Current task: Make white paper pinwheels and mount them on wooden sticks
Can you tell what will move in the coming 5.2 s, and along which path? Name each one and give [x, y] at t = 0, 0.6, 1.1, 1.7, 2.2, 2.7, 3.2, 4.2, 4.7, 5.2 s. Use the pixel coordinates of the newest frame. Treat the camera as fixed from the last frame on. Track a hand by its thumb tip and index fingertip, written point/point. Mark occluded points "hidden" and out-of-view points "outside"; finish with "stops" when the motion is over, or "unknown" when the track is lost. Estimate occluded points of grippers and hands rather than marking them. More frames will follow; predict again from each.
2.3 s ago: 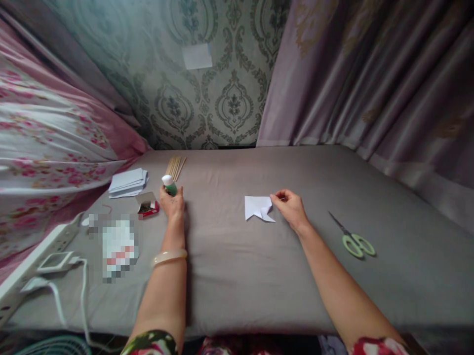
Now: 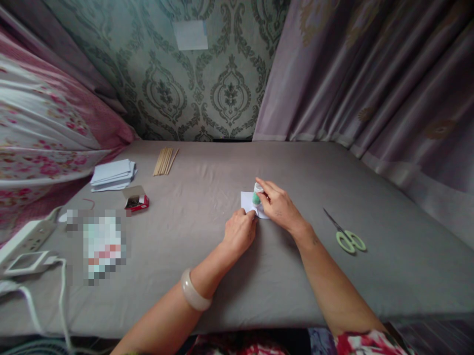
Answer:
green and white glue stick: [258, 197] [259, 196] [265, 193] [260, 186] [182, 176] [156, 182] [157, 184] stops
left hand: [254, 220]/[255, 219] [254, 220]/[254, 219] [254, 220]/[254, 218] [253, 197]/[246, 191] [192, 178]/[188, 175] [164, 183]/[159, 182] [166, 185]/[160, 183] [169, 191]/[160, 189] [177, 196]/[164, 193] [183, 196]/[176, 197]
right hand: [259, 193]/[252, 179] [256, 188]/[261, 185] [267, 185]/[271, 180] [268, 185]/[269, 187] [254, 199]/[249, 201] [267, 196]/[264, 194] [271, 195]/[270, 193] [272, 192]/[272, 193] [265, 198]/[267, 195] [264, 196]/[266, 193]

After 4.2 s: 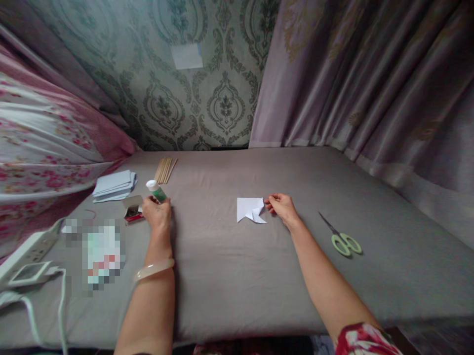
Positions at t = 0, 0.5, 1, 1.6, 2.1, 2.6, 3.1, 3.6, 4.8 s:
white paper pinwheel: [250, 209] [250, 210] [249, 210] [246, 218] [247, 217] [247, 220] [247, 219] [244, 219] [242, 219]
left hand: [168, 199]/[159, 198] [176, 204]/[163, 202] [181, 204]/[175, 205] [244, 206]/[244, 203] [244, 207]/[246, 206] [244, 208]/[245, 208] [242, 213]/[244, 214] stops
right hand: [268, 197]/[268, 198] [262, 204]/[264, 201] [260, 202]/[262, 198] [254, 208]/[254, 203] [259, 210]/[252, 211] [261, 212]/[251, 212] [261, 212]/[252, 212] [251, 215]/[246, 216] [251, 218]/[245, 218]

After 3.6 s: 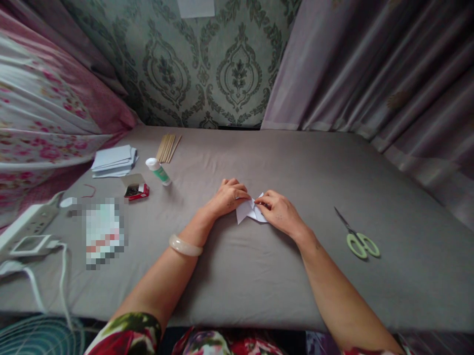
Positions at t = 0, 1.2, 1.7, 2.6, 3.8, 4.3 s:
left hand: [249, 199]/[251, 202] [250, 200]/[252, 202] [250, 200]/[252, 202] [248, 201]/[252, 202] [253, 202]/[253, 201] [222, 176]/[224, 178]
right hand: [258, 204]/[252, 204] [258, 208]/[251, 206] [258, 208]/[251, 208] [259, 209]/[254, 214] [258, 212]/[252, 216] [266, 205]/[255, 204]

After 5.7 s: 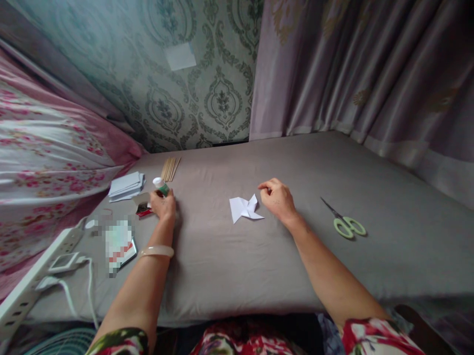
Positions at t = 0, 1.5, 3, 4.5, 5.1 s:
green and white glue stick: [162, 187] [241, 200] [246, 198] [184, 187] [164, 189]
left hand: [171, 189]/[165, 191] [242, 201]/[246, 203] [244, 202]/[250, 203] [192, 190]/[190, 189] [174, 194]/[169, 192]
right hand: [266, 190]/[257, 190] [271, 187]/[262, 186] [261, 219]/[249, 219] stops

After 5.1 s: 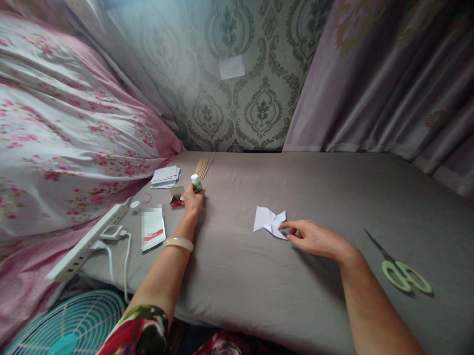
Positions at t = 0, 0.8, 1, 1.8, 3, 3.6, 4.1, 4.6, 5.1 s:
left hand: [204, 190]/[200, 188] [211, 203]/[209, 201] [247, 216]/[243, 220] [261, 209]/[259, 208] [266, 215]/[271, 215] [267, 215]/[270, 215] [263, 215]/[271, 213] [269, 212]/[269, 215] [270, 212]/[270, 213]
right hand: [290, 238]/[277, 232] [291, 224]/[283, 224] [292, 214]/[283, 210] [288, 220]/[280, 218] [286, 219]/[277, 217] [273, 212]/[274, 220] [273, 214]/[272, 218] [276, 216]/[274, 220] [284, 212]/[283, 217]

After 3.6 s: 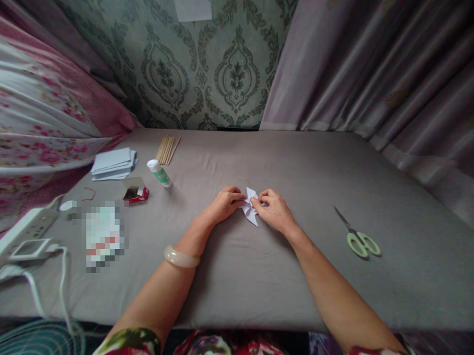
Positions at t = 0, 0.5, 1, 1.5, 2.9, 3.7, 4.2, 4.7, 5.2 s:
left hand: [245, 202]/[249, 202] [241, 203]/[249, 200] [248, 199]/[248, 202] [248, 199]/[248, 200] [248, 201]/[247, 199] [248, 200]/[248, 200] [242, 193]/[244, 193] [248, 208]/[251, 209] [249, 203]/[248, 210]
right hand: [252, 199]/[253, 207] [251, 201]/[251, 205] [254, 202]/[253, 206] [263, 198]/[261, 203] [261, 211]/[252, 209] [262, 212]/[253, 212] [258, 211]/[252, 213] stops

